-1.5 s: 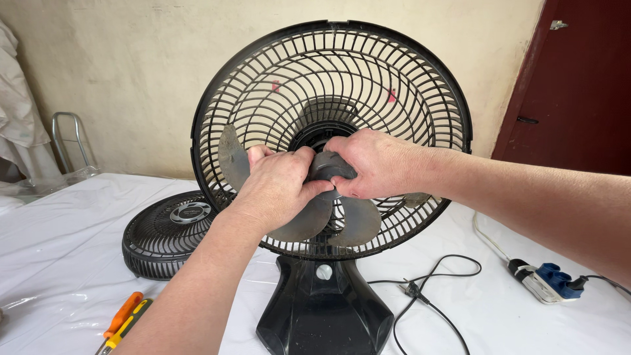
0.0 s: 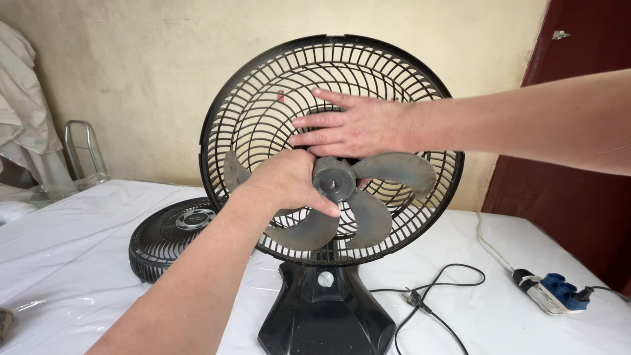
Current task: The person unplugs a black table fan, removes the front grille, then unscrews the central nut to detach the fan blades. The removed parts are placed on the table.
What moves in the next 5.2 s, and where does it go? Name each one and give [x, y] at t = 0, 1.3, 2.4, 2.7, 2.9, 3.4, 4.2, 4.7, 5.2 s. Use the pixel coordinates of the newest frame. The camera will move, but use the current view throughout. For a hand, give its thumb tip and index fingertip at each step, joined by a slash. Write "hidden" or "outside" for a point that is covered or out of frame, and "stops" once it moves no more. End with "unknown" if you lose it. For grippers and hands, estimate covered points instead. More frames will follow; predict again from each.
black table fan: [329, 192] [323, 195] [333, 188] [333, 188] [333, 188] [333, 188] [340, 201] [334, 201] [330, 203]
left hand: [332, 219]/[314, 184] [328, 214]/[308, 189] [288, 152]/[279, 134] [310, 173]/[303, 164] [325, 191]/[315, 172] [329, 207]/[317, 175] [338, 193]/[332, 181] [335, 193]/[328, 174] [326, 185]/[315, 180]
right hand: [342, 150]/[310, 145] [340, 167]/[277, 148] [341, 182]/[339, 146] [339, 190]/[340, 151] [339, 192]/[348, 160] [367, 198]/[353, 168] [393, 190]/[442, 158] [381, 187]/[404, 174] [375, 163]/[385, 155]

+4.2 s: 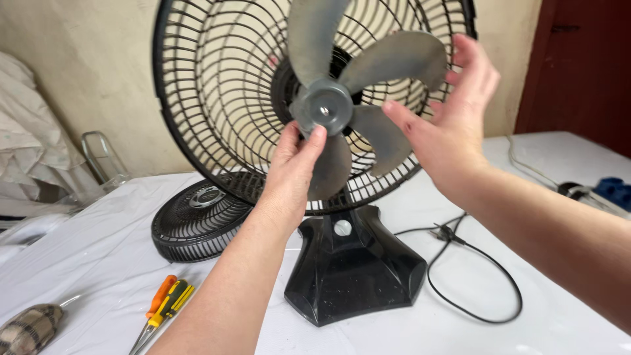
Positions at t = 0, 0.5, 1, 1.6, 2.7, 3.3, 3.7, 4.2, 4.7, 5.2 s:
black table fan: [327, 140] [319, 142] [313, 144] [314, 143] [320, 121] [296, 128] [296, 125] [294, 125] [292, 128] [291, 129]
gray plastic fan blades: [326, 108] [312, 115] [306, 111] [304, 111] [338, 102] [341, 84] [341, 90] [338, 93] [334, 97] [335, 98]
left hand: [319, 128]/[315, 119] [316, 130]/[308, 113] [302, 121]/[293, 122] [303, 119]/[301, 126] [298, 118]/[311, 120] [320, 104]/[324, 82] [301, 105]/[316, 103] [302, 95]/[323, 99] [301, 91]/[321, 101] [302, 83]/[323, 95]
right hand: [389, 107]/[448, 40] [373, 108]/[401, 85] [355, 73]/[367, 59] [339, 62]/[347, 48] [343, 160]/[369, 87] [329, 153]/[347, 105] [336, 143]/[345, 105] [326, 95]/[351, 103] [318, 93]/[347, 110] [315, 94]/[345, 105]

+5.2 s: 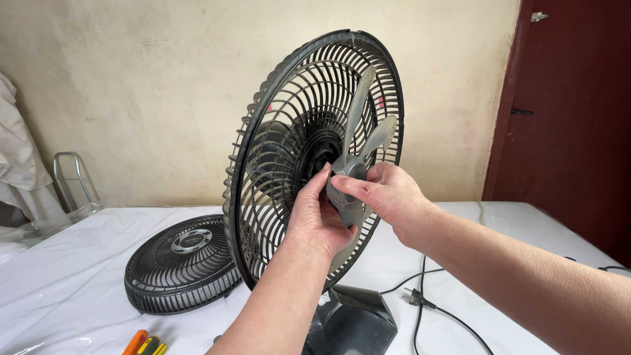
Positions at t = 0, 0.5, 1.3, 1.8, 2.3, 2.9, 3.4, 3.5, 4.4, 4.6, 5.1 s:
black table fan: [310, 199] [316, 198] [313, 200] [312, 202] [307, 204] [307, 207] [296, 201] [301, 198] [354, 188] [348, 190] [306, 191]
gray plastic fan blades: [349, 178] [356, 178] [344, 182] [341, 179] [337, 182] [334, 186] [327, 171] [328, 170] [313, 192] stops
left hand: [325, 165]/[337, 172] [327, 168]/[339, 173] [324, 168]/[340, 174] [323, 172]/[335, 173] [320, 174]/[330, 170] [318, 173]/[329, 170] [364, 228]/[368, 237] [385, 258]/[386, 267] [318, 182]/[311, 163] [316, 182]/[300, 164] [314, 186]/[259, 183]
right hand: [337, 179]/[355, 183] [339, 183]/[366, 179] [338, 185]/[348, 179] [322, 186]/[365, 167] [320, 201]/[348, 167] [320, 202]/[335, 175] [340, 202]/[339, 158] [344, 199]/[341, 152] [467, 50]/[463, 48] [356, 76]/[365, 66] [286, 183]/[284, 120]

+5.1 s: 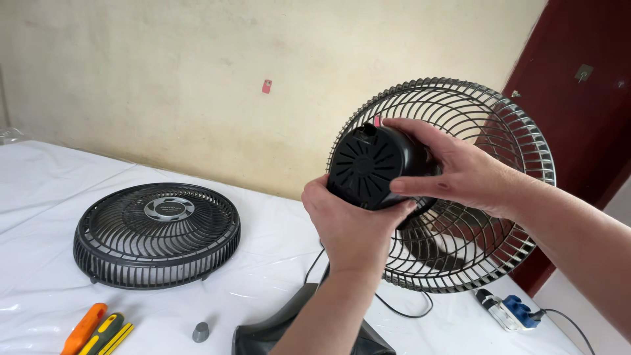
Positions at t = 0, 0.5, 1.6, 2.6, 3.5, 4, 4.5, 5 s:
black table fan: [399, 200] [404, 206] [413, 204] [405, 206] [414, 201] [410, 206] [408, 208] [404, 213]
left hand: [413, 198]/[341, 179] [428, 215]/[359, 189] [384, 255]/[333, 172] [372, 298]/[351, 258] [425, 205]/[347, 158] [408, 160]/[363, 136] [388, 166]/[357, 137] [370, 168]/[354, 143]
right hand: [388, 188]/[384, 125] [435, 193]/[397, 124] [453, 142]/[410, 105] [447, 137]/[406, 105] [440, 137]/[406, 101] [434, 166]/[399, 118] [434, 171]/[398, 121] [431, 176]/[396, 126]

